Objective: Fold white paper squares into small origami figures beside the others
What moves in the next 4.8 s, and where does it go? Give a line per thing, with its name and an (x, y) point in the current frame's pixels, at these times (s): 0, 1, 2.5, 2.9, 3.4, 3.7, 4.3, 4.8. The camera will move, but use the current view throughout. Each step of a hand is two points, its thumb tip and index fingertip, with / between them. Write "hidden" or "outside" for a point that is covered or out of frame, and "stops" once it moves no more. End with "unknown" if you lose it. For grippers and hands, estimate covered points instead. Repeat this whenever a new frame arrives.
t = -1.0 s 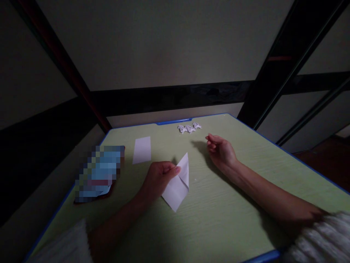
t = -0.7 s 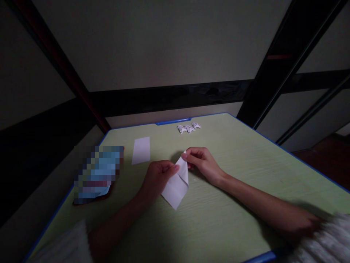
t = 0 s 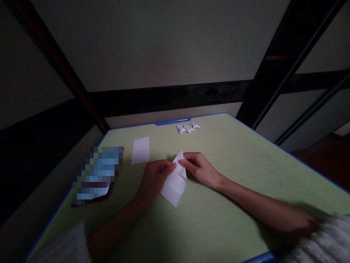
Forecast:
folded white origami paper: (176, 180) (172, 172) (200, 175) (183, 174) (184, 185) (176, 174) (169, 162) (187, 157)
left hand: (177, 165)/(175, 174) (170, 159)/(170, 168) (172, 168)/(172, 172) (170, 156)/(169, 164) (175, 161)/(171, 175) (164, 154)/(160, 167) (152, 149)/(153, 162) (178, 167)/(175, 168)
right hand: (178, 161)/(184, 170) (175, 163)/(185, 170) (195, 157)/(202, 162) (181, 161)/(184, 164) (178, 167)/(182, 172) (182, 164)/(184, 167) (180, 159)/(185, 159) (192, 144)/(193, 146)

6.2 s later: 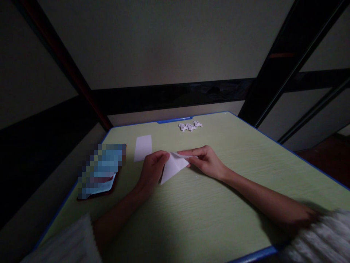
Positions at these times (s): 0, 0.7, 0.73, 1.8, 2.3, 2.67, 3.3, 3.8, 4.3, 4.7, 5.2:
folded white origami paper: (173, 166) (183, 170) (183, 170) (184, 166) (184, 164) (184, 164) (182, 165) (181, 167) (184, 171) stops
left hand: (171, 154)/(171, 162) (176, 159)/(178, 163) (176, 159)/(177, 164) (173, 163)/(184, 152) (175, 161)/(175, 153) (177, 158)/(179, 159) (178, 159)/(180, 163) (178, 160)/(179, 165) (180, 163)/(180, 166) stops
right hand: (185, 159)/(176, 158) (181, 155)/(187, 157) (182, 154)/(187, 157) (179, 160)/(181, 161) (183, 152)/(192, 155) (183, 153)/(192, 156) (182, 159)/(186, 158) (184, 154)/(187, 148) (185, 150)/(185, 149) stops

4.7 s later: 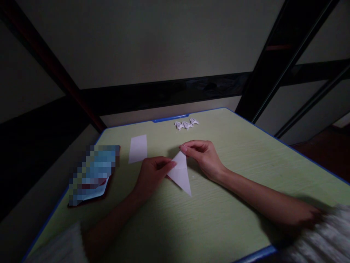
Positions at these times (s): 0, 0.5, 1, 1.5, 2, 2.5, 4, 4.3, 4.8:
folded white origami paper: (180, 172) (181, 172) (182, 176) (181, 177) (176, 172) (173, 175) (174, 174) (176, 176) (177, 179)
left hand: (176, 162)/(177, 166) (177, 163)/(178, 167) (179, 164)/(178, 169) (178, 161)/(176, 171) (172, 156)/(172, 164) (169, 156)/(169, 167) (171, 156)/(167, 166) (172, 158)/(166, 167) (170, 156)/(166, 168)
right hand: (181, 149)/(181, 148) (182, 149)/(182, 149) (177, 153)/(178, 154) (177, 151)/(176, 155) (177, 160)/(179, 160) (175, 163)/(176, 164) (170, 170)/(179, 172) (174, 168)/(180, 172) (174, 174)/(181, 176)

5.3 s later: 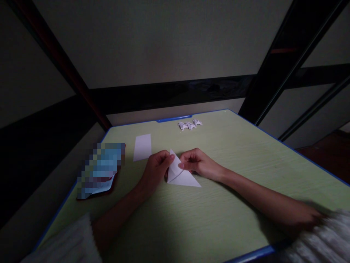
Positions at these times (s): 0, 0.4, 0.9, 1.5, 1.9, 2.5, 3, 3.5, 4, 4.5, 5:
folded white origami paper: (179, 173) (179, 171) (180, 164) (184, 162) (184, 175) (191, 161) (187, 160) (174, 168) (169, 160) (166, 159) (173, 161)
left hand: (176, 155)/(170, 167) (174, 154)/(168, 168) (173, 154)/(168, 169) (175, 157)/(172, 166) (179, 160)/(175, 169) (177, 162)/(176, 167) (177, 157)/(177, 165) (173, 155)/(173, 162) (161, 150)/(162, 157) (158, 149)/(159, 156) (176, 157)/(172, 159)
right hand: (176, 167)/(185, 170) (175, 166)/(185, 168) (178, 159)/(187, 162) (182, 151)/(190, 156) (178, 158)/(189, 164) (190, 143)/(195, 151) (188, 144)/(191, 149) (180, 160)/(181, 164) (184, 154)/(184, 158) (187, 146)/(187, 148) (185, 149)/(187, 150)

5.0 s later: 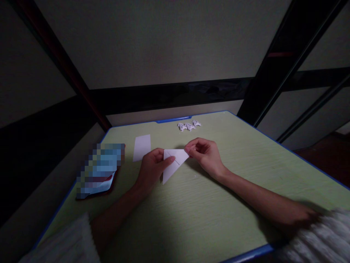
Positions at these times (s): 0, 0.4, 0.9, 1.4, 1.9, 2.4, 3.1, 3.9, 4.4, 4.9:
folded white origami paper: (173, 161) (170, 164) (173, 161) (175, 171) (172, 169) (172, 169) (171, 174) (172, 167) (174, 170) (176, 170)
left hand: (175, 157)/(171, 159) (174, 158)/(172, 162) (172, 157)/(172, 158) (178, 168)/(175, 163) (179, 167)/(174, 161) (177, 163)/(176, 162) (178, 162)/(176, 166) (174, 157)/(175, 160) (174, 159)/(171, 166) (173, 156)/(169, 165)
right hand: (185, 149)/(187, 150) (182, 158)/(181, 160) (185, 151)/(181, 153) (185, 174)/(180, 173) (181, 169)/(181, 170) (176, 166)/(182, 165) (176, 165)/(183, 168) (174, 161)/(181, 163) (176, 159)/(182, 163) (176, 160)/(183, 168)

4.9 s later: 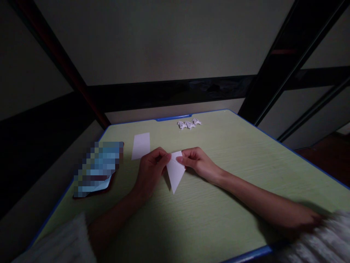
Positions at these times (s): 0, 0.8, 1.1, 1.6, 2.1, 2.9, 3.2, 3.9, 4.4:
folded white origami paper: (175, 169) (182, 180) (184, 186) (183, 184) (183, 184) (183, 173) (183, 173) (174, 155) (173, 155)
left hand: (172, 155)/(168, 164) (178, 163)/(172, 173) (180, 166)/(171, 175) (178, 162)/(170, 174) (179, 165)/(168, 176) (177, 159)/(170, 172) (176, 160)/(167, 173) (172, 154)/(169, 162) (176, 162)/(176, 163)
right hand: (175, 158)/(182, 167) (177, 170)/(196, 175) (179, 170)/(185, 176) (177, 167)/(188, 174) (179, 170)/(190, 176) (182, 158)/(191, 167) (181, 157)/(190, 166) (180, 161)/(184, 150) (184, 152)/(189, 141)

